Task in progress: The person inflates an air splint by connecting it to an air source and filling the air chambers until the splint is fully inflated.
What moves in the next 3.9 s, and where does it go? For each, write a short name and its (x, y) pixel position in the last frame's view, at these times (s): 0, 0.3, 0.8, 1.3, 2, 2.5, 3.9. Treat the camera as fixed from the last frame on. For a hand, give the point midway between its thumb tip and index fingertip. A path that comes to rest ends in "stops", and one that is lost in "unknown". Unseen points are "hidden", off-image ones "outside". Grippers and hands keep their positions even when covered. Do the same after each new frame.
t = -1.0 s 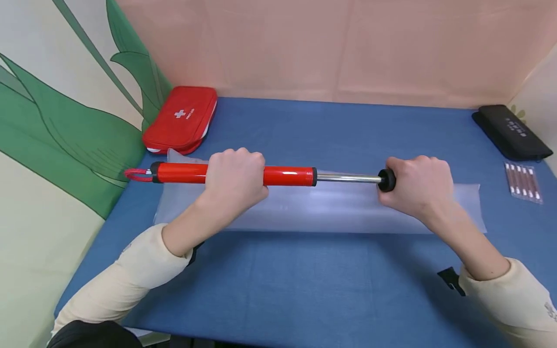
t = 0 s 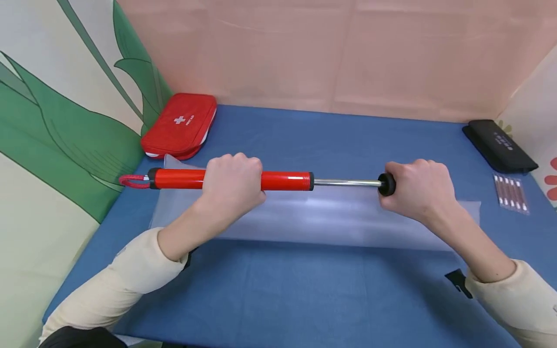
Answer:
red hand air pump: (249, 180) (262, 181) (270, 180) (267, 190) (264, 188) (270, 193) (267, 189)
left hand: (253, 186) (270, 186) (270, 187) (276, 194) (270, 194) (277, 201) (270, 195)

